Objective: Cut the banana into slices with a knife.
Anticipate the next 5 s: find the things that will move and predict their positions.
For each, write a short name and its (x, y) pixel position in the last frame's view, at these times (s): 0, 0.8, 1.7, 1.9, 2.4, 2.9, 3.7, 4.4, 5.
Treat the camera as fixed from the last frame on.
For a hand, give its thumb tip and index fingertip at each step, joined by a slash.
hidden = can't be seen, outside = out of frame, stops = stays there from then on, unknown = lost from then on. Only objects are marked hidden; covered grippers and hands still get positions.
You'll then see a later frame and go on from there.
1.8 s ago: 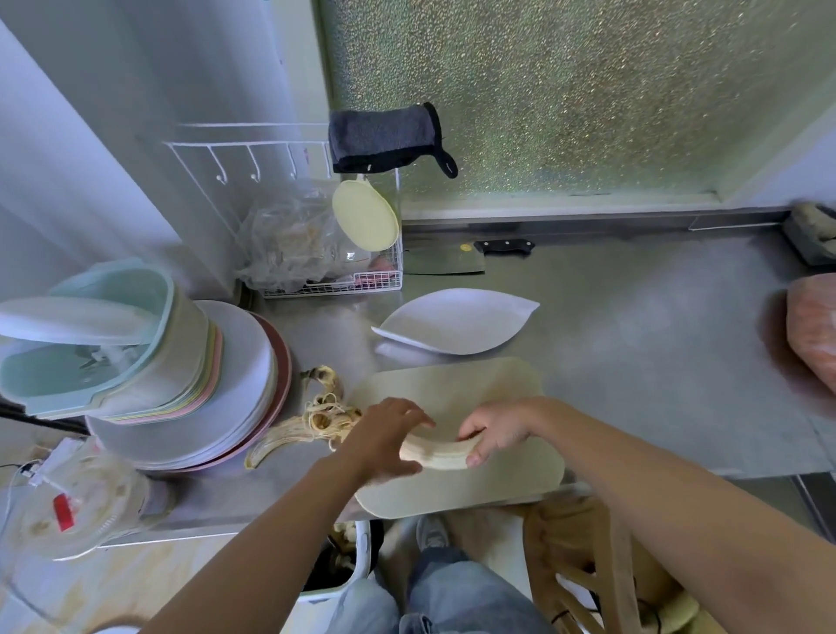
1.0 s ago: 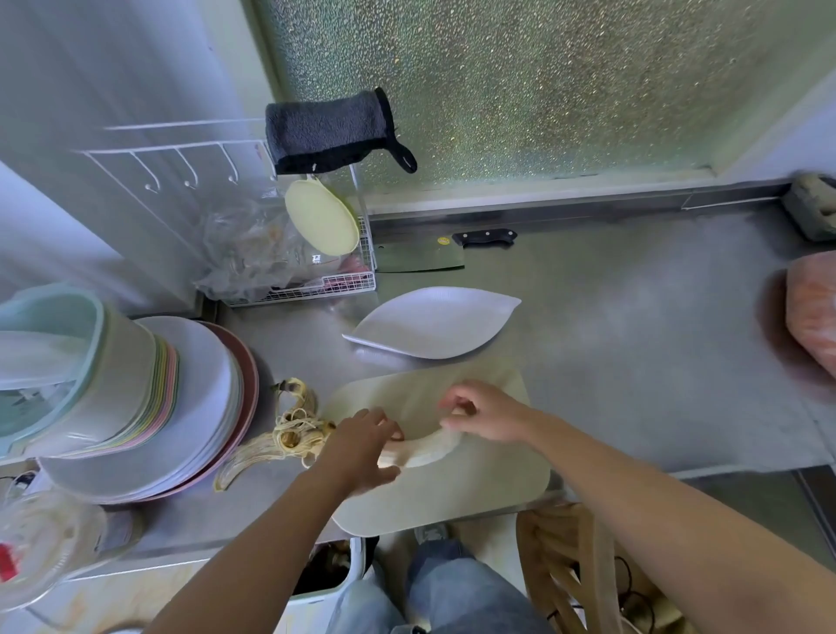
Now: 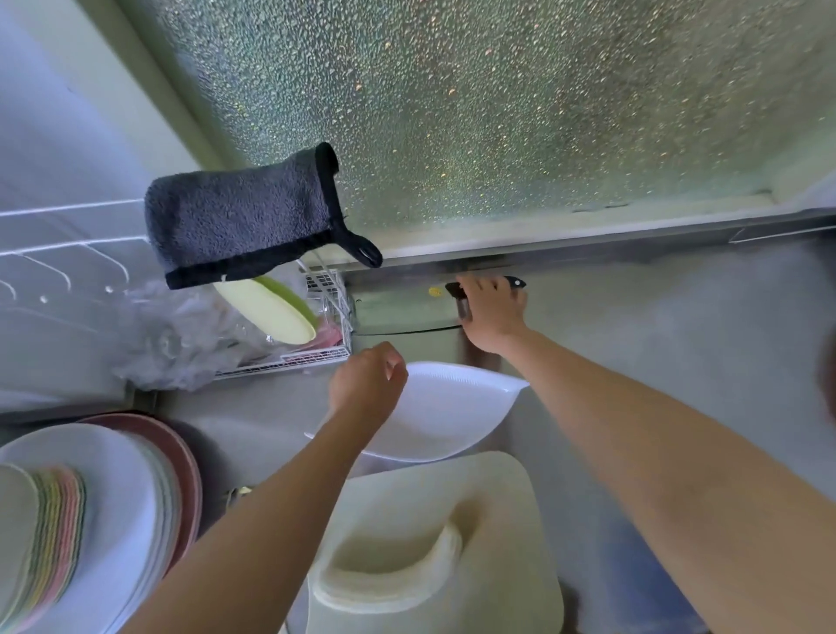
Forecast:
peeled banana: (395, 586) (395, 586) (366, 594) (368, 594) (370, 594) (364, 592) (368, 600) stops
cleaver with black handle: (435, 301) (495, 351) (451, 566) (449, 570) (454, 565) (454, 572) stops
left hand: (394, 358)/(399, 363) (412, 432)/(410, 434) (401, 617)/(399, 567) (405, 616)/(409, 566) (407, 633)/(417, 605) (411, 615)/(422, 593) (406, 617)/(415, 590) (406, 613)/(419, 582) (408, 614)/(418, 583)
right hand: (470, 310)/(461, 277) (526, 381)/(536, 387) (492, 582)/(509, 611) (485, 588)/(499, 619) (472, 583)/(484, 581) (470, 582)/(479, 567) (465, 582)/(477, 576) (467, 584)/(488, 599) (460, 591)/(469, 583)

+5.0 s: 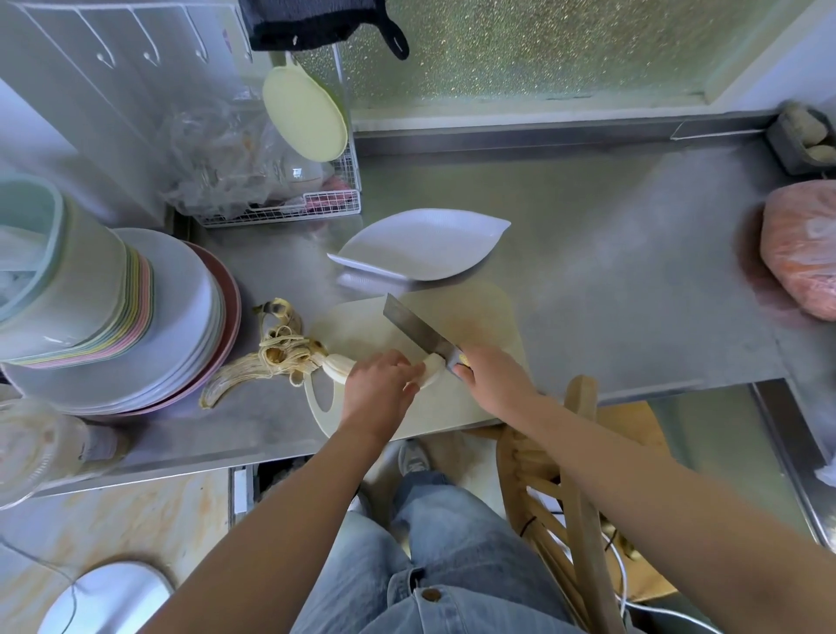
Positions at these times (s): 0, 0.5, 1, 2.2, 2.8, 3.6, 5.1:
peeled banana: (384, 374) (384, 375) (383, 375) (384, 375) (389, 367) (388, 355) (393, 354)
cleaver with black handle: (447, 350) (451, 344) (445, 350) (456, 337) (457, 337) (469, 333) (458, 328)
left hand: (416, 376)/(423, 360) (415, 375)/(424, 359) (415, 378)/(423, 364) (411, 387)/(421, 356) (418, 376)/(430, 349) (413, 372)/(421, 344) (418, 373)/(419, 357)
right hand: (456, 360)/(462, 363) (463, 352)/(478, 364) (452, 359)/(464, 362) (465, 348)/(481, 356) (467, 347)/(478, 355) (478, 345)/(496, 358) (467, 339)/(477, 344)

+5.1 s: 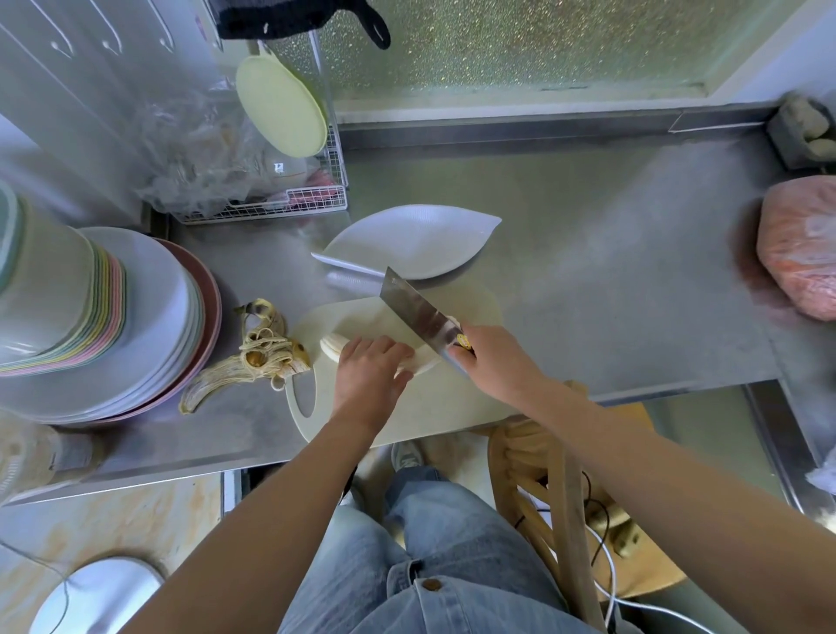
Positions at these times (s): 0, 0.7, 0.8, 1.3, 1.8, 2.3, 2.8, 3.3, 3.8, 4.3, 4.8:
peeled banana: (379, 357) (378, 357) (379, 357) (377, 357) (378, 358) (377, 357) (374, 360) (367, 357) (345, 349) (369, 360) (375, 360)
cleaver with black handle: (445, 331) (443, 340) (443, 337) (444, 334) (444, 334) (442, 335) (434, 336) (421, 329) (426, 361) (463, 340) (445, 334)
left hand: (405, 377)/(406, 359) (406, 374)/(407, 359) (406, 374)/(405, 359) (405, 372)/(407, 358) (407, 374)/(404, 359) (408, 370)/(408, 357) (403, 371)/(403, 351) (397, 366)/(396, 343) (370, 343)/(353, 333) (400, 363)/(392, 342) (401, 374)/(399, 358)
right hand: (455, 342)/(465, 346) (449, 353)/(458, 358) (451, 347)/(462, 353) (454, 345)/(468, 352) (451, 345)/(463, 355) (450, 346)/(463, 356) (445, 345)/(457, 354) (432, 339)/(445, 348) (430, 370)/(450, 383) (465, 351)/(477, 370) (456, 343)/(472, 354)

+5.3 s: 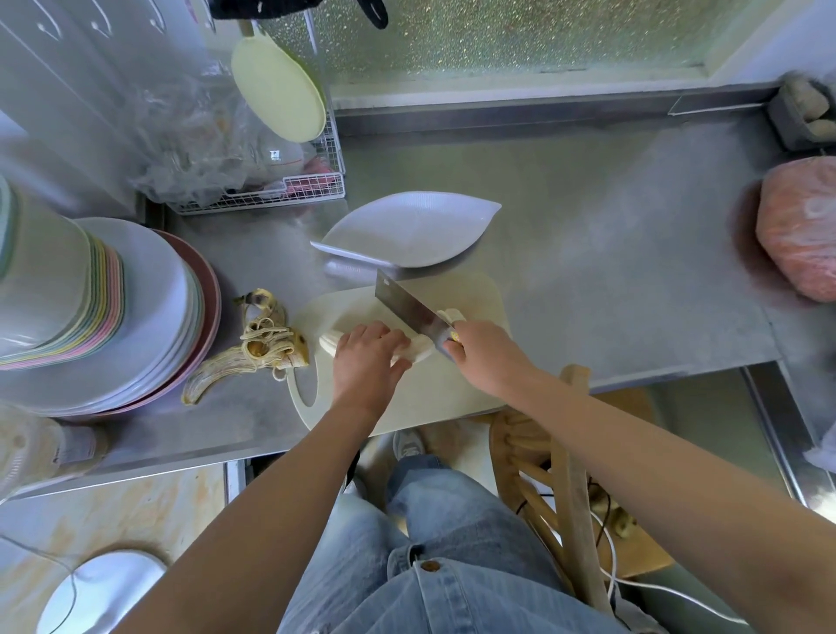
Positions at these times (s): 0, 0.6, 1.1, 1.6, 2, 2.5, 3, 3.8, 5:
peeled banana: (376, 349) (375, 349) (373, 350) (373, 349) (373, 349) (373, 349) (373, 349) (375, 350) (393, 345)
cleaver with black handle: (440, 331) (440, 321) (439, 329) (438, 321) (435, 327) (430, 333) (435, 330) (435, 325) (461, 312)
left hand: (406, 359)/(402, 344) (402, 361)/(401, 345) (402, 361)/(400, 345) (402, 360)/(400, 346) (403, 359)/(400, 344) (398, 365)/(396, 341) (394, 361)/(394, 342) (401, 357)/(399, 339) (413, 350)/(416, 326)
right hand: (451, 338)/(457, 349) (447, 329)/(463, 338) (445, 335)/(456, 341) (446, 328)/(457, 337) (441, 334)/(452, 339) (436, 339)/(447, 349) (443, 335)/(455, 342) (444, 330)/(456, 338) (468, 318)/(477, 326)

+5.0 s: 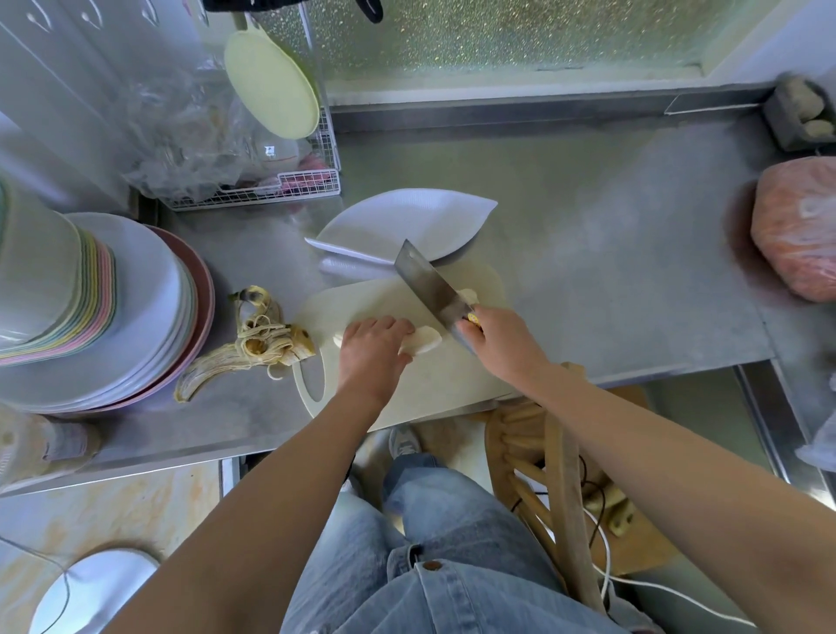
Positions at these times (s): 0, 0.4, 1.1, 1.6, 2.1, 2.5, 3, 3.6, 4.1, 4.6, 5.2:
peeled banana: (388, 342) (388, 348) (359, 355) stops
cleaver with black handle: (456, 310) (450, 315) (421, 326) (423, 328) (420, 332) (412, 341) stops
left hand: (408, 347)/(411, 323) (390, 356)/(400, 330) (363, 370)/(368, 343) (379, 365)/(388, 338) (374, 367)/(385, 341) (368, 379)/(377, 356) (373, 371)/(380, 348) (371, 374)/(380, 350) (371, 370)/(381, 347) (371, 373)/(380, 349) (373, 370)/(374, 350)
right hand: (463, 316)/(472, 324) (457, 319)/(467, 329) (429, 334)/(443, 347) (432, 336)/(442, 347) (429, 337)/(437, 346) (417, 350)/(427, 361) (424, 336)/(432, 339) (421, 345)/(428, 349) (424, 341)/(433, 348) (418, 348)/(427, 355) (421, 343)/(433, 351)

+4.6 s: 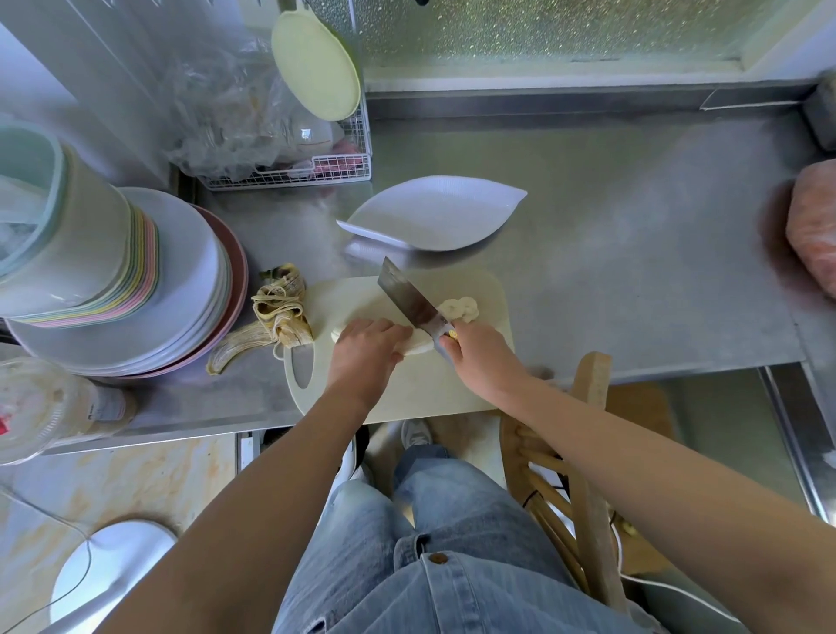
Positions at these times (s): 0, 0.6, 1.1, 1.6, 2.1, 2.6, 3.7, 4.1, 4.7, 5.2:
peeled banana: (383, 340) (383, 342) (381, 342) (381, 342) (379, 342) (378, 341) (357, 350) stops
cleaver with black handle: (439, 324) (440, 319) (436, 326) (441, 320) (438, 326) (433, 330) (431, 328) (428, 342) (414, 348) (405, 331)
left hand: (396, 355)/(405, 333) (398, 352)/(400, 333) (398, 351)/(400, 333) (398, 352)/(400, 334) (398, 349)/(400, 333) (398, 349)/(401, 326) (429, 331)/(439, 327) (421, 339)/(441, 341) (410, 347)/(419, 357) (393, 332)/(407, 335)
right hand: (444, 332)/(452, 340) (448, 327)/(458, 336) (442, 330)/(448, 335) (448, 326)/(457, 336) (447, 330)/(454, 334) (441, 337)/(449, 343) (451, 338)/(440, 317) (449, 332)/(441, 302) (438, 317)/(431, 288) (449, 344)/(438, 308)

